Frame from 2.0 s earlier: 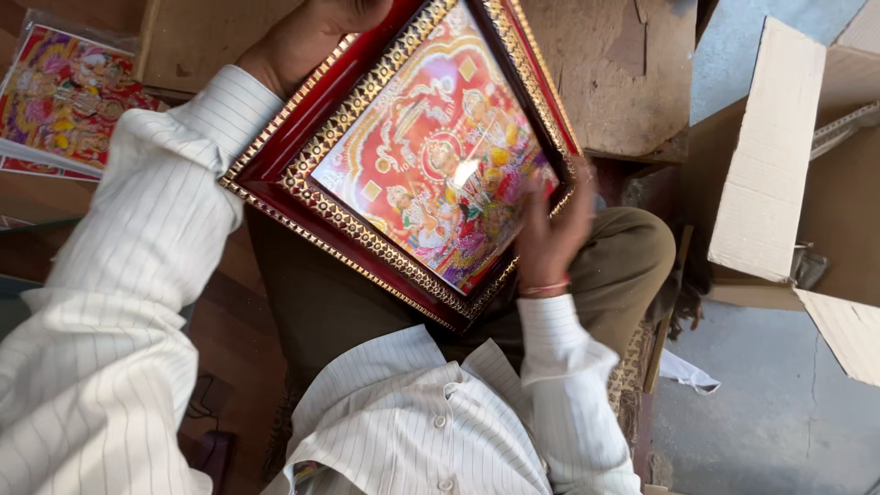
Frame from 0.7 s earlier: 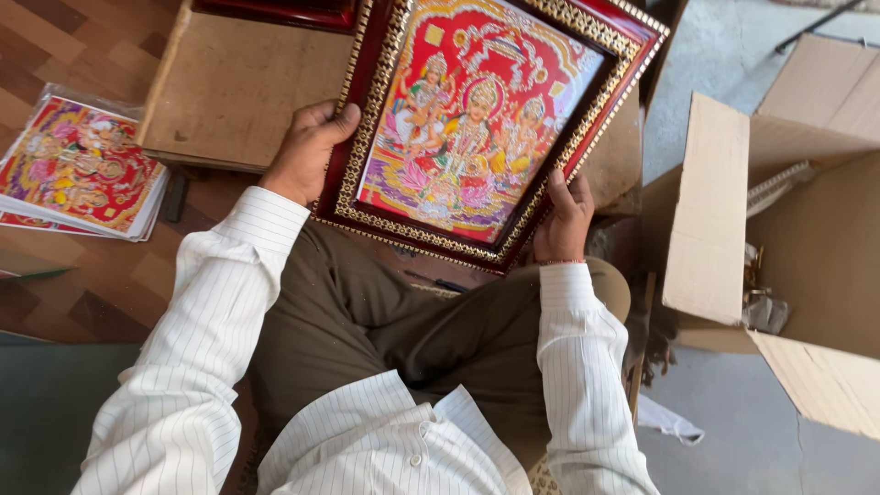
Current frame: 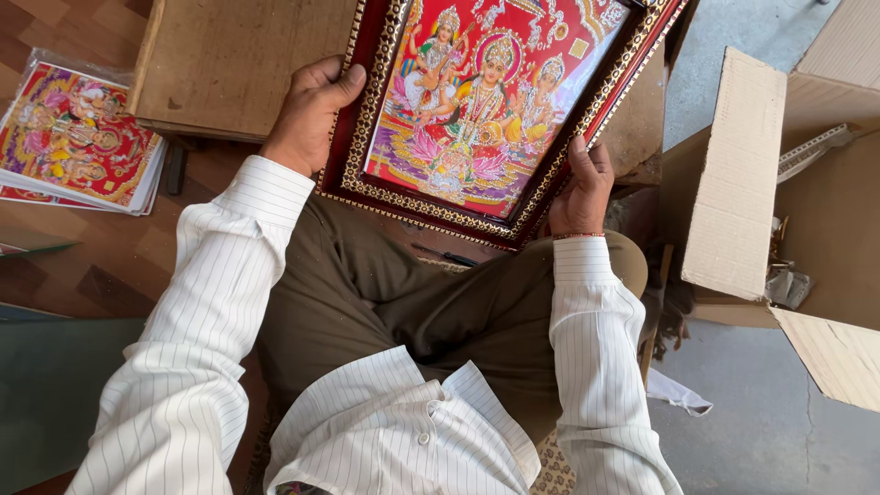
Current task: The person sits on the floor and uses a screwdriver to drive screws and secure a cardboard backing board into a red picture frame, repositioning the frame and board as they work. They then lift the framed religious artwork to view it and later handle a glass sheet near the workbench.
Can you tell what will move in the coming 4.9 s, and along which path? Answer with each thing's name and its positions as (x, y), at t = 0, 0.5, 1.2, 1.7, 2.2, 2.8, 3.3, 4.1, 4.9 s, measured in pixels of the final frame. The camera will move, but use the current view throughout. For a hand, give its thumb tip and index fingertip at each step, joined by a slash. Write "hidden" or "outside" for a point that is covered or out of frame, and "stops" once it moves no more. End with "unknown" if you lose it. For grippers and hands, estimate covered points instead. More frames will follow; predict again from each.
red and gold framed deity picture: (488, 89) (486, 94) (482, 102) (479, 82) (473, 98) (476, 85) (475, 101) (457, 123) (491, 74)
left hand: (358, 67)/(377, 71) (358, 72)/(376, 75) (357, 72)/(378, 75) (343, 38)/(358, 55) (364, 32)/(364, 59) (379, 45)/(365, 60) (372, 39)/(363, 58) (330, 36)/(337, 46) (409, 6)/(411, 7)
right hand: (582, 140)/(576, 128) (580, 141)/(576, 127) (605, 141)/(582, 127) (652, 149)/(631, 131) (631, 148)/(595, 138) (626, 157)/(601, 148) (628, 147)/(600, 133) (595, 143)/(575, 123) (624, 142)/(611, 122)

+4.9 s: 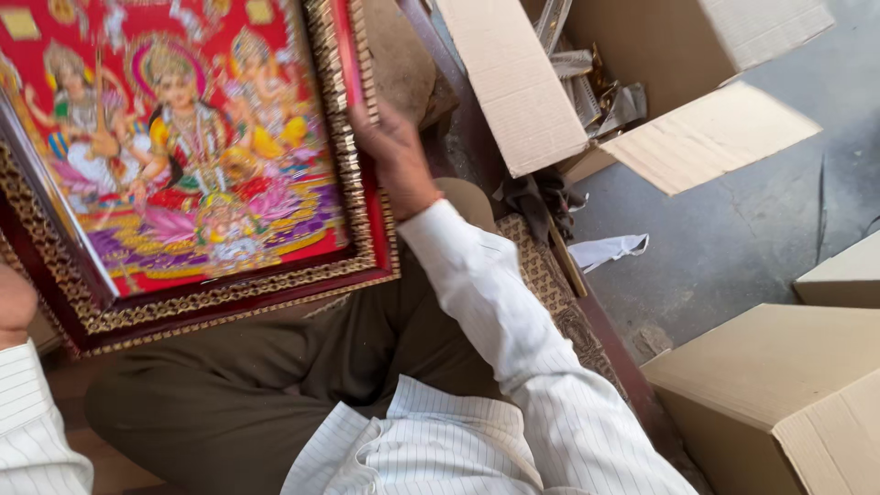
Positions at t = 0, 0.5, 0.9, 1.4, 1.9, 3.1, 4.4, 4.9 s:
red and gold framed deity picture: (186, 138) outside outside outside outside (509, 5) (529, 29) (529, 29)
left hand: (33, 144)/(45, 139) (177, 214)/(181, 203) (178, 288)/(177, 279) (198, 288)/(195, 278) (202, 289)/(200, 279) (223, 295)/(213, 284) outside unknown
right hand: (359, 107)/(339, 96) outside outside outside outside (520, 87)/(551, 57) (275, 142)/(286, 127) (266, 146)/(279, 133)

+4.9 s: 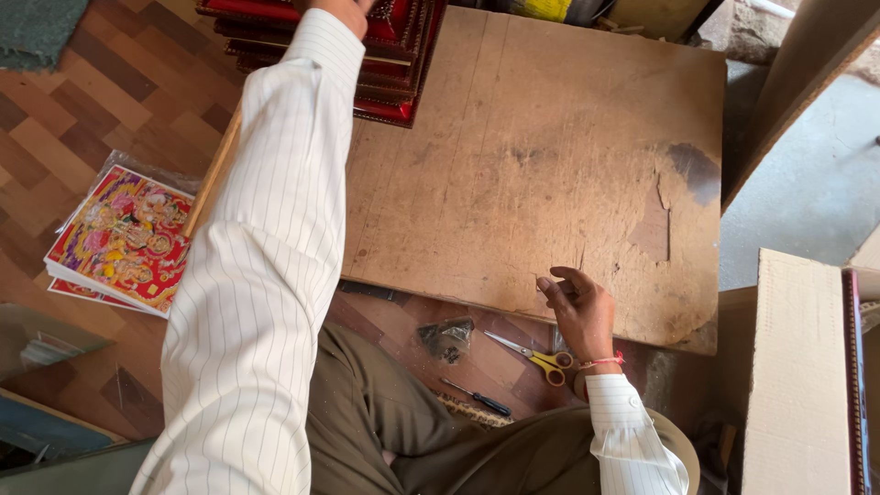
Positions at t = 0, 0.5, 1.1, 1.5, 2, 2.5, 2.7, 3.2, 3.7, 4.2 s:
tan backing board: hidden outside (468, 399) (508, 327) (471, 231) (466, 249) (471, 252) (473, 257) (477, 243) (474, 246)
empty red picture frame with black back: (333, 2) outside hidden hidden hidden hidden hidden hidden hidden hidden
right hand: (540, 281)/(553, 273) (566, 267)/(569, 260) (655, 376)/(589, 348) (619, 391)/(592, 363) (443, 310)/(433, 307) (596, 337)/(595, 325) (602, 345)/(596, 335) (608, 351)/(597, 343) (602, 345)/(607, 333) (596, 356)/(594, 345)

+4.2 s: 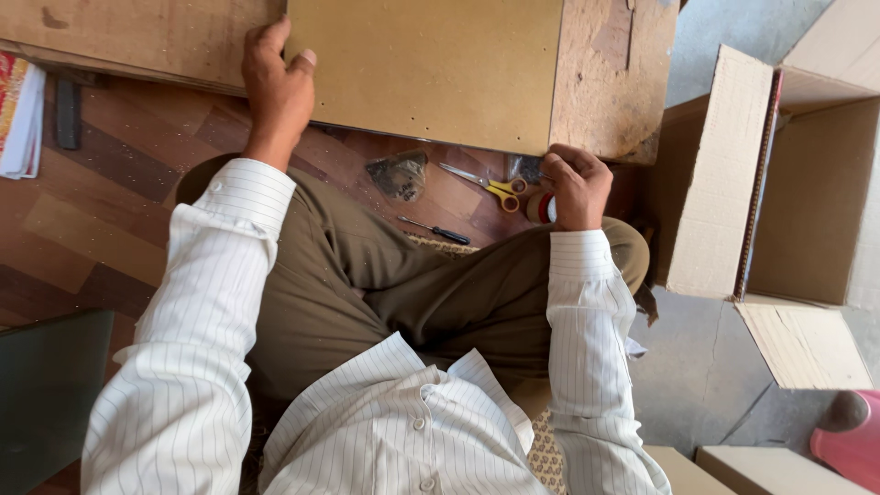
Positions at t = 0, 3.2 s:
glass sheet: (48, 399) outside
left hand: (307, 54)/(286, 18) outside
right hand: (552, 157)/(549, 149) (519, 78)/(518, 77)

